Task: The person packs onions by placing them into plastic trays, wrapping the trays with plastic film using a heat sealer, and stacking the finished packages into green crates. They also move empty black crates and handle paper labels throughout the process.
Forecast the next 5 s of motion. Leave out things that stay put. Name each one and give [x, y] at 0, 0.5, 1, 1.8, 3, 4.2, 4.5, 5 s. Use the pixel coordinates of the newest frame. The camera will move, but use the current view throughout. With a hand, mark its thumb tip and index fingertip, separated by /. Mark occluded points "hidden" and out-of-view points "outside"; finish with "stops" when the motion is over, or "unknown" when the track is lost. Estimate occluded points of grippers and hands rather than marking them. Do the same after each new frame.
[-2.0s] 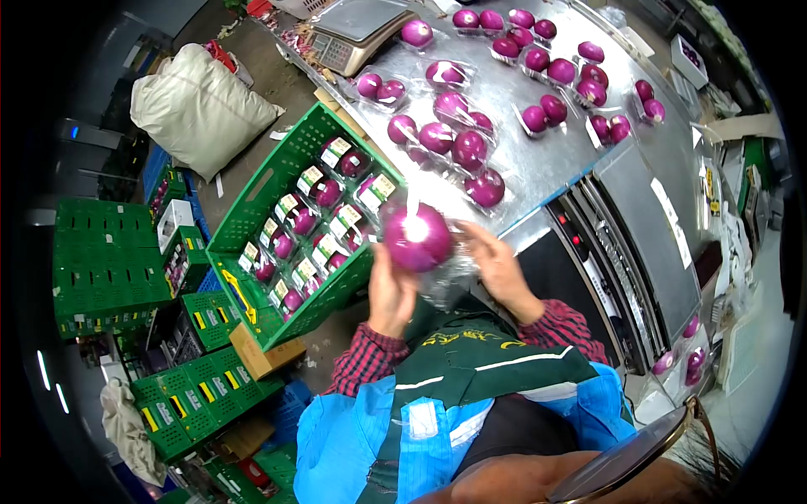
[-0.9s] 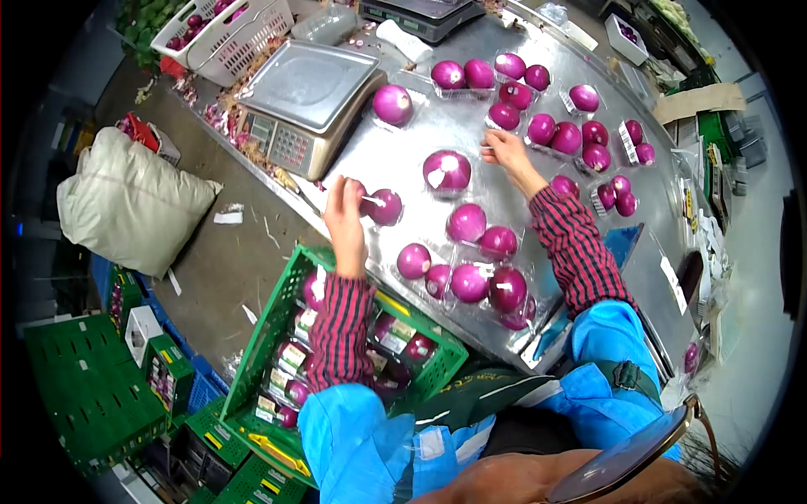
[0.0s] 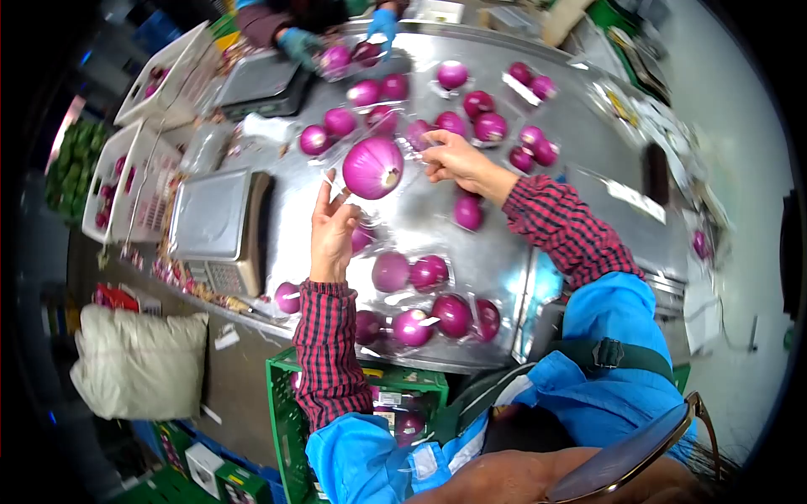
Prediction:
clear tray with one bright red onion: [373, 168] [647, 234] [647, 235] [647, 235] [608, 357] [623, 403] [648, 362] [625, 326]
left hand: [355, 210]/[331, 172] [654, 239]/[633, 211] [623, 268]/[605, 252] [684, 167]/[681, 166] [586, 359]/[579, 369] [624, 406]/[612, 389] [643, 351]/[635, 340] [615, 328]/[619, 309]
right hand: [422, 158]/[423, 143] [671, 255]/[666, 243] [681, 294]/[684, 298] [727, 216]/[724, 200] [650, 351]/[641, 350] [649, 355]/[628, 355] [670, 368]/[666, 349] [684, 255]/[682, 248]

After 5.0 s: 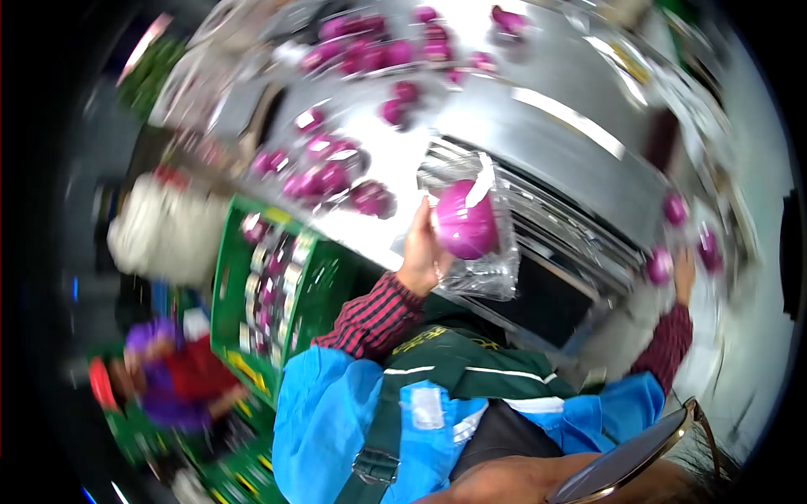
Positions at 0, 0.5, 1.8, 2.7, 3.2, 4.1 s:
clear tray with one bright red onion: [469, 224] [274, 288] [251, 258] stops
wrapped tray with one red onion: [658, 266] [651, 286] [405, 179] [247, 292] [246, 293] hidden
wrapped tray with one red onion: [310, 121] [310, 121] [310, 121] [310, 121] [310, 121] [247, 291]
left hand: [421, 199]/[454, 194] [243, 305]/[256, 288] [244, 295]/[265, 282] [250, 303]/[259, 299] [247, 302]/[259, 298] [195, 317]/[206, 307]
right hand: [680, 251]/[683, 245] [667, 278]/[663, 276] [424, 197]/[427, 179] [239, 248]/[236, 239] [332, 101]/[347, 102] [229, 309]/[227, 283]

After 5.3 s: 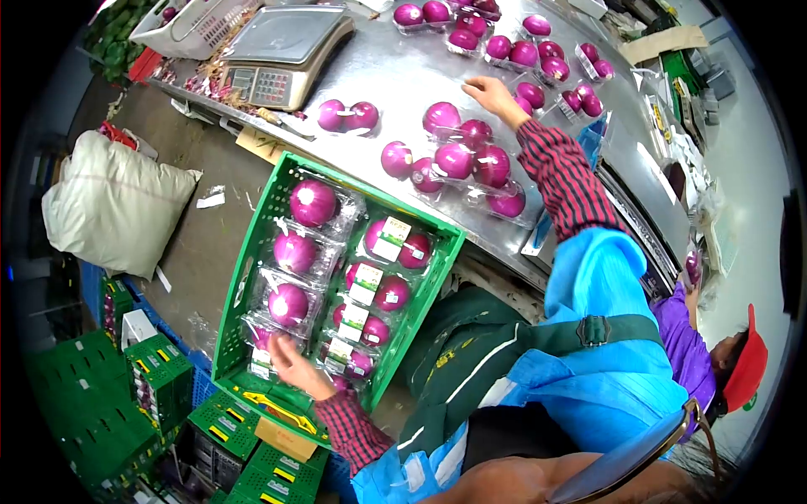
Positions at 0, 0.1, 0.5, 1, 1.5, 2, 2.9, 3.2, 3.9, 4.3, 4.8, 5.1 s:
wrapped tray with two red onions: [473, 164] [473, 164] [473, 164] [483, 158] [401, 73] [393, 75] stops
wrapped tray with one dark red onion: [504, 200] [504, 200] [504, 200] [504, 200] [494, 212] [526, 203] [240, 345] [336, 291] [401, 243] stops
wrapped tray with two red onions: [411, 166] [411, 166] [411, 166] [411, 166] [411, 166] [411, 166] [411, 166] [411, 166] [409, 168] [418, 167] [365, 309] [377, 290]
left hand: [282, 341]/[271, 337] [345, 286]/[337, 273] [455, 159]/[444, 172] [420, 152]/[439, 139] [391, 70]/[370, 75] [373, 107]/[385, 105] [294, 391]/[305, 376] [316, 349]/[323, 318] [390, 250]/[395, 253] [376, 265]/[388, 260] [356, 312]/[356, 301] [373, 291]/[368, 284]
right hand: [464, 87]/[467, 86] [458, 91]/[460, 90] [500, 150]/[496, 142] [548, 153]/[526, 138] [504, 187]/[503, 188] [537, 176]/[525, 179] [229, 322]/[242, 338] [322, 272]/[341, 279] [443, 159]/[442, 159] [454, 159]/[457, 150] [402, 299]/[390, 281] [457, 164]/[446, 111]

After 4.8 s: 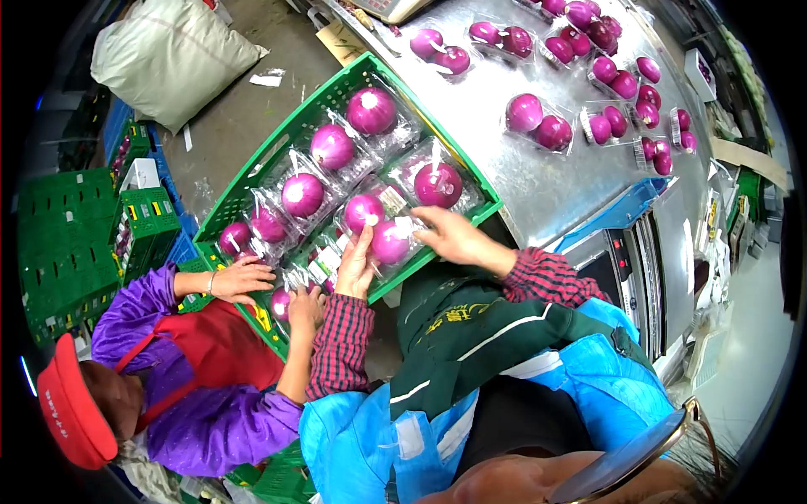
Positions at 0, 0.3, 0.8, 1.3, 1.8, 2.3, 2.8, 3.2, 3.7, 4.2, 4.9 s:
wrapped tray with two red onions: [377, 228] [394, 218] [393, 218] [394, 214] [394, 214] [394, 214] [394, 214] [394, 214] [394, 214] [394, 214] hidden
wrapped tray with two red onions: [538, 122] [534, 120] [538, 122] [344, 251] [355, 244] [354, 244] [354, 244] [354, 244] [354, 244] [354, 244] hidden
wrapped tray with two red onions: [440, 52] [440, 52] [440, 52] [440, 52] [440, 52] [433, 52] [434, 67] [303, 288] [324, 279] [324, 279] hidden
left hand: [367, 227]/[371, 217] [392, 216]/[389, 208] [370, 231]/[372, 226] [300, 288]/[303, 263] [358, 255]/[327, 244] [330, 283]/[301, 272] [312, 312]/[268, 301] [309, 310]/[272, 296] [301, 304]/[276, 300] [539, 231]/[534, 213] [585, 138]/[578, 124]
right hand: [418, 234]/[414, 212] [526, 140]/[540, 89] [537, 137]/[546, 90] [331, 264]/[347, 208] [383, 210]/[380, 188] [424, 73]/[438, 26] [423, 74]/[451, 48] [295, 309]/[300, 252] [373, 317]/[357, 292] [548, 287]/[544, 265] [633, 146]/[635, 138]

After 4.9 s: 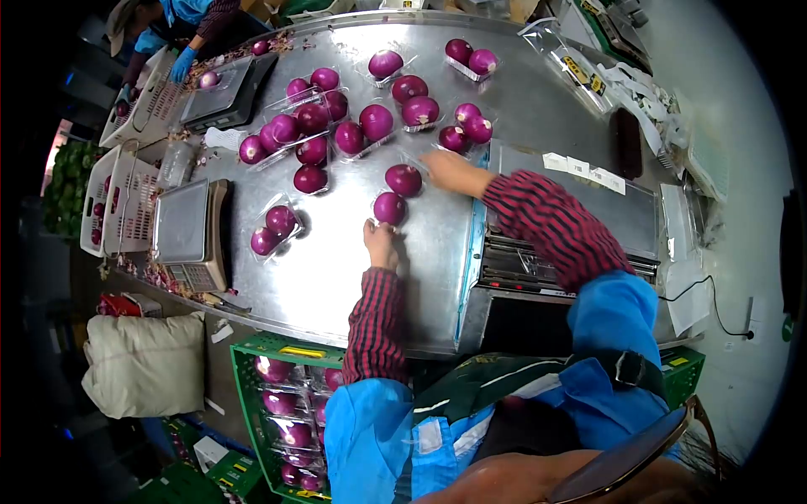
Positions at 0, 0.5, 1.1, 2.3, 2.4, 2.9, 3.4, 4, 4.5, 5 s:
clear tray with two red onions: [397, 194] [428, 206] [606, 225] [607, 229] [620, 232] [590, 322] [584, 365] [583, 406] [621, 396] [628, 388]
left hand: [389, 226]/[378, 216] [399, 256]/[382, 218] [584, 246]/[576, 213] [587, 188]/[582, 193] [603, 214]/[596, 211] [563, 297]/[558, 308] [506, 350]/[510, 356] [575, 377]/[580, 360] [590, 375]/[585, 380] [618, 350]/[611, 364]
right hand: [426, 177]/[422, 163] [471, 190]/[461, 168] [636, 232]/[632, 218] [635, 211]/[625, 207] [644, 223]/[630, 227] [611, 310]/[596, 316] [629, 347]/[625, 343] [578, 379]/[562, 388] [658, 362]/[631, 368] [649, 376]/[635, 382]

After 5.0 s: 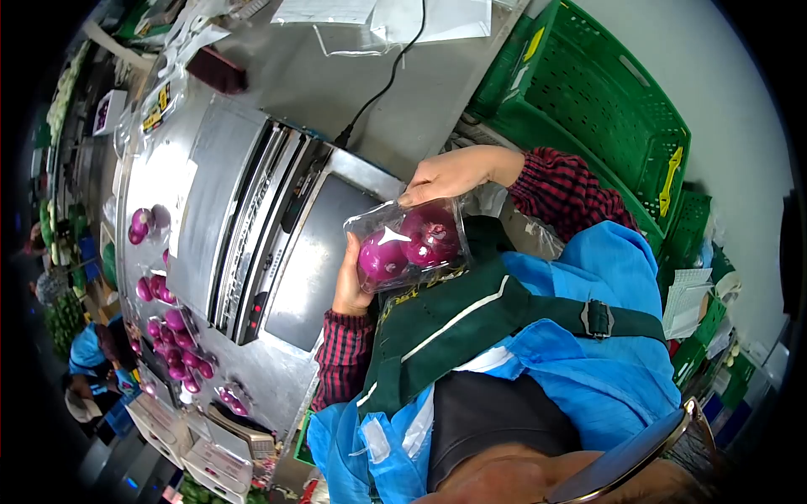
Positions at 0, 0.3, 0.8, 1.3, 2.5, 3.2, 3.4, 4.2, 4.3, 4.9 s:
clear tray with two red onions: [409, 246] [399, 210] [480, 72] [596, 52] [480, 36] [242, 313] [242, 339] [282, 278] [294, 281] [316, 320]
left hand: [346, 235]/[383, 233] [327, 205]/[354, 193] [361, 104]/[369, 90] [390, 151]/[393, 140] [378, 211]/[380, 191] [286, 352]/[237, 330] [292, 368]/[237, 353] [297, 329]/[250, 316] [304, 334]/[259, 321] [323, 342]/[321, 326]
right hand: [404, 205]/[424, 213] [425, 185]/[415, 179] [510, 109]/[508, 78] [608, 72]/[605, 67] [525, 63]/[516, 46] [281, 310]/[255, 272] [266, 335]/[236, 304] [300, 287]/[262, 258] [320, 290]/[275, 256] [319, 305]/[295, 305]

